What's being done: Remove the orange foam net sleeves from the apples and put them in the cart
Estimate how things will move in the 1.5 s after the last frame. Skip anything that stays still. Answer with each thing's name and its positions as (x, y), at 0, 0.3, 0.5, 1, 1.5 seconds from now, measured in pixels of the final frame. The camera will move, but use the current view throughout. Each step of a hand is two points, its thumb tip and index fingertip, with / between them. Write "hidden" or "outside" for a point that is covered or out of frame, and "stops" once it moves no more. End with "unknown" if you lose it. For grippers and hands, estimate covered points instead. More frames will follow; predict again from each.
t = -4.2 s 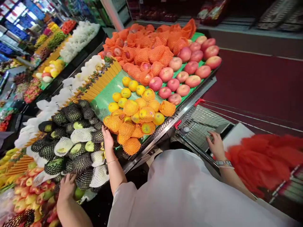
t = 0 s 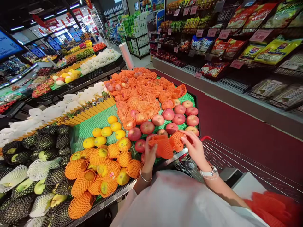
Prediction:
orange foam net sleeve: (162, 146) (166, 162) (169, 173) (127, 154) (130, 154)
orange foam net sleeve: (178, 141) (184, 137) (187, 139) (176, 146) (168, 148)
right hand: (181, 137)/(178, 132) (191, 136)/(190, 134) (190, 140)/(190, 140) (186, 144)/(185, 142) (176, 156)/(178, 153)

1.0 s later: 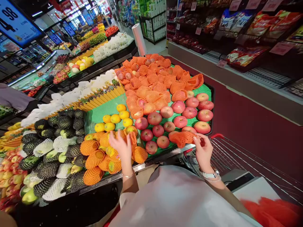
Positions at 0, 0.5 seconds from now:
orange foam net sleeve: (181, 138) (172, 140)
left hand: (129, 136)/(123, 132) (170, 143)/(164, 138)
right hand: (193, 137)/(192, 135) (180, 148)/(183, 145)

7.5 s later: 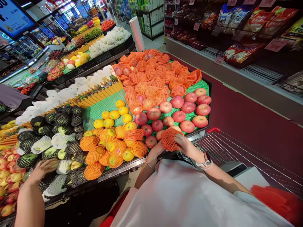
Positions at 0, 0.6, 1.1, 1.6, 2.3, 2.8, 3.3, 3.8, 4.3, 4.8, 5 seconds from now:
orange foam net sleeve: (171, 139) (171, 138) (171, 139) (171, 137) (171, 138) (173, 140) (170, 140) (174, 134) (178, 127) (179, 128) (181, 129)
right hand: (172, 144)/(170, 145) (175, 144)/(173, 145) (176, 143)/(169, 144) (175, 144)/(177, 149) (176, 146)/(167, 144) (175, 144)/(169, 137) (182, 137)/(176, 138) (176, 135)/(171, 123) (175, 131)/(176, 123) (173, 133)/(178, 126) (172, 134)/(178, 128)

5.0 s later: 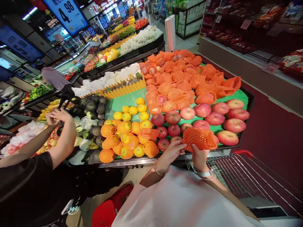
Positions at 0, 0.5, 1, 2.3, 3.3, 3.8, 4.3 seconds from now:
orange foam net sleeve: (199, 139) (200, 138) (195, 139) (202, 112) (182, 92) stops
left hand: (187, 144)/(185, 143) (190, 152)/(186, 149) (184, 144)/(182, 142) (182, 133)/(186, 131) (200, 146)/(200, 146) (240, 162)/(237, 162) unknown
right hand: (191, 142)/(198, 137) (193, 140)/(199, 137) (192, 141)/(196, 137) (196, 115)/(213, 105) (290, 159)/outside unknown

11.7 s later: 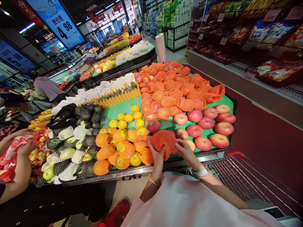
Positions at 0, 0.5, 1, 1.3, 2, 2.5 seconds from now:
orange foam net sleeve: (163, 143) (167, 144) (164, 150) (167, 156) (162, 146) (165, 148)
red apple: (163, 144) (166, 149) (164, 156) (167, 158) (164, 153) (165, 150)
left hand: (163, 145)/(149, 137) (161, 148)/(154, 138) (158, 155)/(157, 143) (164, 164)/(155, 143) (159, 153)/(151, 142) (169, 156)/(154, 147)
right hand: (174, 143)/(172, 143) (179, 141)/(179, 141) (173, 145)/(171, 142) (173, 141)/(173, 140) (170, 150)/(167, 138) (173, 151)/(173, 140)

